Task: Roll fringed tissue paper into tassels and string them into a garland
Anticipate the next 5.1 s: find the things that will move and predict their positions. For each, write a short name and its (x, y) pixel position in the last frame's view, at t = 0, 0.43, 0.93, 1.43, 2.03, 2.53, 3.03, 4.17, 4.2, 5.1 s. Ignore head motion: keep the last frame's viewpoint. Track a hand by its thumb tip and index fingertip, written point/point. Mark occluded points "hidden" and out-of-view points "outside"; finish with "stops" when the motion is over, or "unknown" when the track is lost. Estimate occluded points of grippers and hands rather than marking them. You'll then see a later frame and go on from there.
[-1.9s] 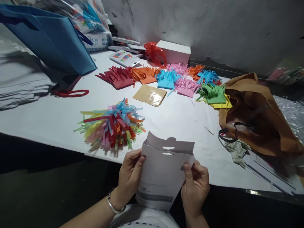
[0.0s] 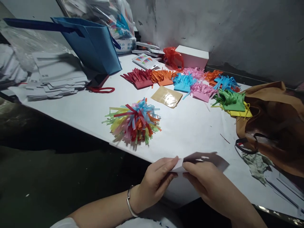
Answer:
white printed garland packaging box: (186, 179) (181, 173) (181, 174) (181, 172) (177, 173) (177, 173) (177, 171) (183, 176) (183, 176) (180, 183)
left hand: (173, 174)/(180, 159) (160, 155)/(161, 146) (161, 155)/(157, 149) (160, 156)/(156, 151) (156, 158)/(151, 155) (157, 155)/(151, 152) (157, 156)/(152, 154) (161, 159)/(159, 156) (161, 159)/(160, 157) (161, 162)/(162, 165)
right hand: (185, 171)/(180, 178) (198, 173)/(217, 157) (198, 177)/(205, 175) (205, 177)/(210, 180) (200, 174)/(205, 180) (200, 173)/(204, 173) (201, 173)/(205, 175) (208, 170)/(212, 172) (208, 171)/(213, 173) unknown

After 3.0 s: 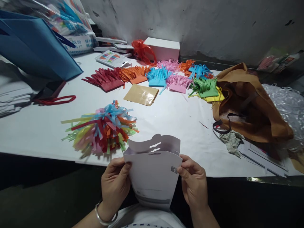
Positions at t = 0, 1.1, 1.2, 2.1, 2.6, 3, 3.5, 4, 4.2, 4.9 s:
white printed garland packaging box: (153, 174) (160, 176) (160, 176) (147, 189) (158, 183) (155, 183) (150, 186) (153, 183) (155, 181) (154, 183)
left hand: (129, 164)/(125, 162) (132, 167)/(132, 163) (132, 166)/(132, 163) (126, 172)/(130, 174) (131, 161)/(139, 166) (132, 162)/(143, 154) (144, 164)/(150, 164) (155, 159)/(159, 147) (155, 156)/(160, 142) (156, 152)/(162, 146)
right hand: (177, 168)/(182, 168) (186, 162)/(191, 163) (186, 163)/(192, 163) unknown

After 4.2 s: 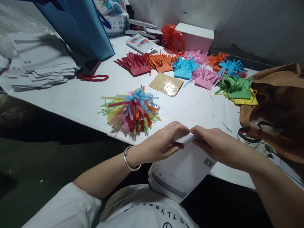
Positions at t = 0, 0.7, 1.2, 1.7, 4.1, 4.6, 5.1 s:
white printed garland packaging box: (181, 168) (180, 170) (183, 171) (178, 175) (180, 186) (147, 201) (145, 194)
glossy brown sticker sheet: (166, 84) (166, 84) (166, 84) (166, 84) (226, 180) (217, 168) (200, 175)
left hand: (181, 145)/(191, 134) (186, 143)/(192, 138) (180, 138)/(184, 144) (177, 151)/(185, 151) (185, 126)/(183, 124) (189, 147)/(191, 129) (188, 150)/(189, 153)
right hand: (195, 141)/(192, 143) (192, 146)/(199, 146) (196, 156)/(209, 167) (197, 160)/(195, 164) (261, 180)/(265, 163) (262, 171)/(267, 165) (197, 158)/(196, 144)

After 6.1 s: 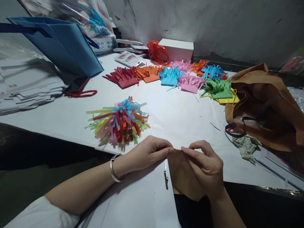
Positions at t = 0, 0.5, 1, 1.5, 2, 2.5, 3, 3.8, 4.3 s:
white printed garland packaging box: (135, 200) (137, 198) (138, 197) (139, 196) (145, 172) (171, 174) (172, 178) (172, 181) (156, 171)
glossy brown sticker sheet: (185, 175) (186, 176) (186, 176) (187, 178) (169, 114) stops
left hand: (174, 151)/(172, 158) (176, 150)/(173, 158) (179, 152)/(176, 158) (180, 151)/(177, 159) (167, 121)/(166, 108) (174, 145)/(173, 146) (179, 153)/(179, 153) (177, 158)/(181, 157) (132, 131)/(136, 128)
right hand: (187, 154)/(181, 149) (189, 155)/(185, 153) (192, 155)/(185, 151) (192, 153)/(187, 154) (198, 165)/(218, 138) (220, 155)/(226, 157) (192, 160)/(192, 164) (187, 156)/(205, 136) (178, 148)/(173, 136)

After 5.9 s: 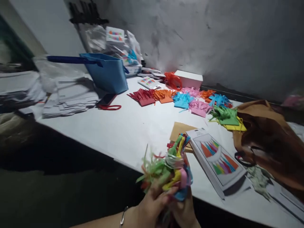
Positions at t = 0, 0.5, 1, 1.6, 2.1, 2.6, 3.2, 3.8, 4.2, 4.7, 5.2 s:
white printed garland packaging box: (218, 161) (218, 161) (213, 145) (226, 156) (239, 220) (200, 213) (212, 195) (207, 203) (182, 201) (179, 202) (184, 201)
multicolored tissue tassel bundle: (169, 170) (215, 222) (251, 209) (231, 205) hidden hidden hidden hidden hidden hidden (181, 185)
left hand: outside/(181, 198) (227, 204)/(229, 182) (225, 175)/(237, 166) (236, 186)/(254, 185) (210, 174)/(209, 161) (171, 203)/(177, 191) (182, 210)/(189, 208) outside (168, 218)/(174, 202) (163, 191)/(161, 167) (166, 173)/(173, 172)

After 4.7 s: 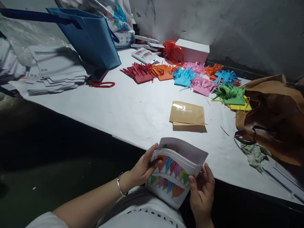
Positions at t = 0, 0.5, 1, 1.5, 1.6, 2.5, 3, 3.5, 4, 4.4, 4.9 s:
white printed garland packaging box: (175, 172) (179, 173) (181, 179) (180, 178) (180, 178) (180, 176) (177, 177) (176, 177) (178, 177) (183, 181) (183, 181)
left hand: (159, 164)/(158, 143) (163, 149)/(170, 148) (176, 162)/(178, 164) (177, 168)/(179, 167) (178, 168)/(183, 165) (181, 164)/(185, 162) (180, 166)/(182, 159) (179, 167)/(182, 160) (178, 164)/(182, 163) (184, 173)/(188, 164) (184, 171)/(187, 167)
right hand: (191, 177)/(203, 163) (199, 196)/(203, 181) (198, 176)/(198, 179) (194, 176)/(199, 172) (192, 174)/(195, 165) (190, 167)/(189, 162) (198, 171)/(192, 160) (193, 173)/(185, 159) (197, 174)/(194, 158) (198, 177)/(187, 167) (202, 180)/(187, 164)

